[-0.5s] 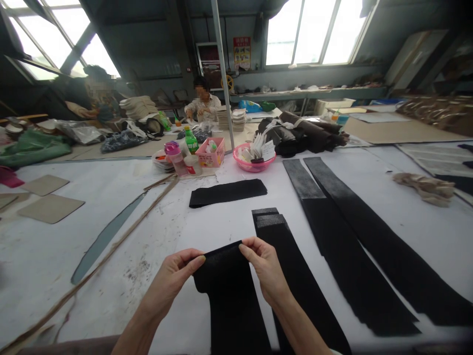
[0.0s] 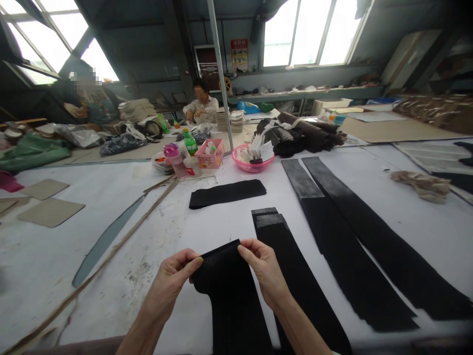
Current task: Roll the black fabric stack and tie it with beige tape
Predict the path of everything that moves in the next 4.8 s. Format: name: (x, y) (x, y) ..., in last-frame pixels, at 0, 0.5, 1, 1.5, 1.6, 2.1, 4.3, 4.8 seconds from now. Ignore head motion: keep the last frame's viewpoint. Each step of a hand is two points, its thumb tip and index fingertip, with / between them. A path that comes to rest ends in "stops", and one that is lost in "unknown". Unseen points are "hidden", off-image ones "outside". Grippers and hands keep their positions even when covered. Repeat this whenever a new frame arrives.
black fabric strip: (235, 311) (239, 326) (239, 325) (248, 322) (250, 322) (243, 321) (217, 210) (223, 186)
left hand: (203, 258)/(200, 270) (204, 269)/(209, 262) (212, 262)/(212, 266) (212, 261)/(214, 263) (212, 262)/(215, 262) (203, 260)/(203, 269) (173, 201)/(175, 206) (194, 187)/(191, 192)
right hand: (241, 246)/(237, 245) (242, 247)/(239, 252) (234, 258)/(232, 250) (239, 254)/(236, 261) (241, 253)/(237, 260) (248, 247)/(244, 253) (272, 201)/(268, 200) (256, 174)/(259, 173)

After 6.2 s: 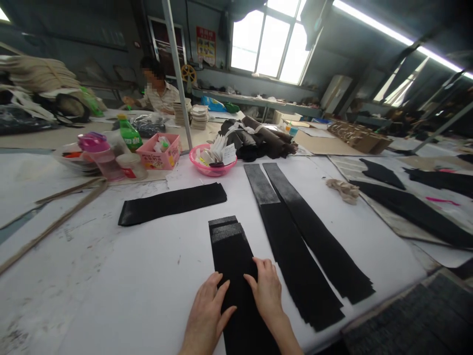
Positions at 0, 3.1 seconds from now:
right hand: (252, 274)/(252, 261) (290, 221)/(292, 223)

